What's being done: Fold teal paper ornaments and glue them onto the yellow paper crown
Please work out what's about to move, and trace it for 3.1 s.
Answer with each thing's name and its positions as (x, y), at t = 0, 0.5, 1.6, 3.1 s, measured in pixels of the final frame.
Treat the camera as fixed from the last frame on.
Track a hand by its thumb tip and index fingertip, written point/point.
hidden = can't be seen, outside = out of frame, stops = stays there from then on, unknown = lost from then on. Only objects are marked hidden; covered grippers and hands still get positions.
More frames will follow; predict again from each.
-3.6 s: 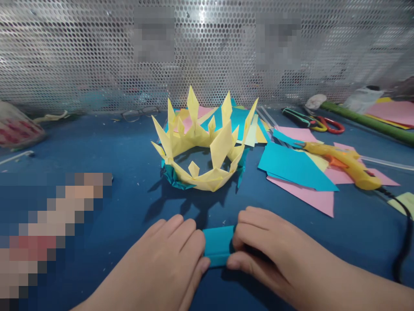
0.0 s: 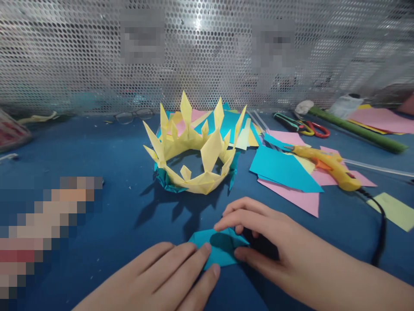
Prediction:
folded teal paper ornament: (220, 246) (218, 259) (218, 264) (215, 256)
left hand: (192, 291)/(213, 271) (188, 273)/(206, 261) (197, 276)/(213, 266) (203, 269)/(201, 283)
right hand: (242, 245)/(216, 237) (239, 253)/(213, 270) (228, 292)/(222, 262) (226, 262)/(236, 272)

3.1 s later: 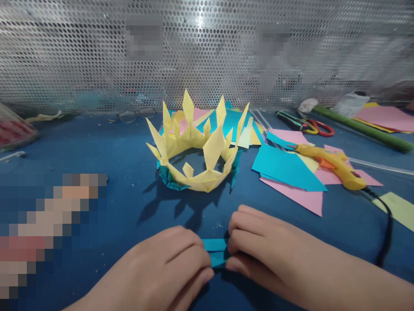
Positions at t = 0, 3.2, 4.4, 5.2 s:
folded teal paper ornament: (217, 252) (230, 221) (202, 264) (200, 253)
right hand: (228, 259)/(238, 268) (242, 222)/(234, 234) (208, 259)/(210, 228) (217, 271)/(216, 244)

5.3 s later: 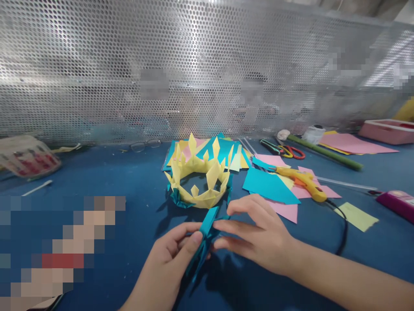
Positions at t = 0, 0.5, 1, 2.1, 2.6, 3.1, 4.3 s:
folded teal paper ornament: (204, 240) (206, 234) (207, 235) (213, 244) (218, 253) (221, 254) (221, 257)
left hand: (207, 230)/(212, 228) (208, 236)/(211, 220) (206, 236)/(211, 221) (214, 246)/(220, 236) (209, 257)/(224, 242) (214, 258)/(231, 242) (214, 257)/(233, 246)
right hand: (219, 242)/(217, 229) (229, 245)/(210, 238) (226, 254)/(208, 241) (236, 260)/(220, 263) (242, 260)/(223, 269) (232, 262)/(219, 266) (248, 274)/(226, 279)

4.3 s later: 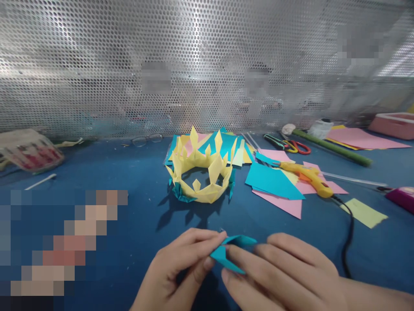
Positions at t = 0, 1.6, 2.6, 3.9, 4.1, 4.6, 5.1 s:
folded teal paper ornament: (224, 251) (213, 240) (209, 265) (212, 264) (216, 263) (212, 264) (217, 255)
left hand: (216, 251)/(237, 241) (210, 251)/(222, 231) (212, 268)/(203, 278) (214, 273)/(215, 273) (216, 262)/(218, 273) (226, 263)/(214, 274) (218, 254)/(224, 267)
right hand: (252, 270)/(229, 274) (219, 274)/(219, 280) (229, 290)/(218, 299) (233, 261)/(228, 282) (230, 264)/(233, 280) (222, 254)/(238, 261) (225, 258)/(203, 251)

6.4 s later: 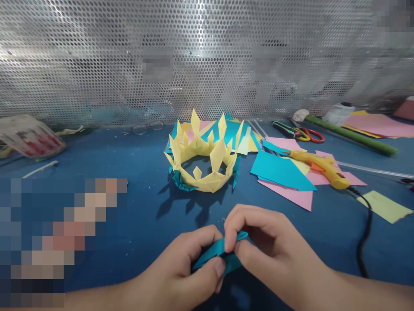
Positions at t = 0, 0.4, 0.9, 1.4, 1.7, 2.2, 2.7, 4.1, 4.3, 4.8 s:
folded teal paper ornament: (220, 252) (217, 257) (206, 217) (208, 229) (208, 227) (211, 230) (221, 236) (223, 216) (220, 218) (224, 225)
left hand: (227, 261)/(221, 272) (223, 259)/(218, 261) (216, 223)/(201, 200) (218, 227)/(209, 212) (213, 228)/(208, 212) (220, 232)/(225, 231) (223, 232)/(217, 248) (223, 245)/(222, 217) (220, 247)/(226, 221) (229, 246)/(220, 255)
right hand: (240, 242)/(228, 254) (243, 257)/(229, 272) (225, 226)/(222, 222) (210, 238)/(215, 231) (213, 240)/(219, 246) (215, 229)/(233, 251) (214, 248)/(234, 265) (215, 231)/(218, 238) (215, 234)/(222, 241) (209, 246)/(225, 247)

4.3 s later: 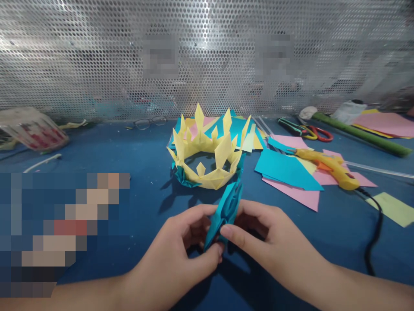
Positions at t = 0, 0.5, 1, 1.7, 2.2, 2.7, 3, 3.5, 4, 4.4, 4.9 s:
folded teal paper ornament: (224, 216) (228, 223) (223, 220) (226, 232) (231, 228) (231, 241) (222, 256) (226, 252) (236, 233) (228, 239) (230, 239)
left hand: (223, 245)/(230, 219) (233, 244)/(223, 253) (236, 244)/(231, 254) (224, 232)/(216, 254) (237, 259)/(230, 276) (232, 266)/(236, 295) (243, 261)/(237, 296) (242, 262)/(212, 297) (229, 243)/(237, 265) (227, 250)/(234, 275) (222, 246)/(242, 271)
right hand: (218, 232)/(226, 239) (213, 244)/(229, 246) (216, 239)/(230, 246) (219, 234)/(225, 245) (223, 243)/(230, 270) (237, 231)/(240, 215) (227, 241)/(239, 235) (236, 245)/(250, 250) (249, 234)/(240, 235) (255, 240)/(229, 261) (247, 231)/(235, 241)

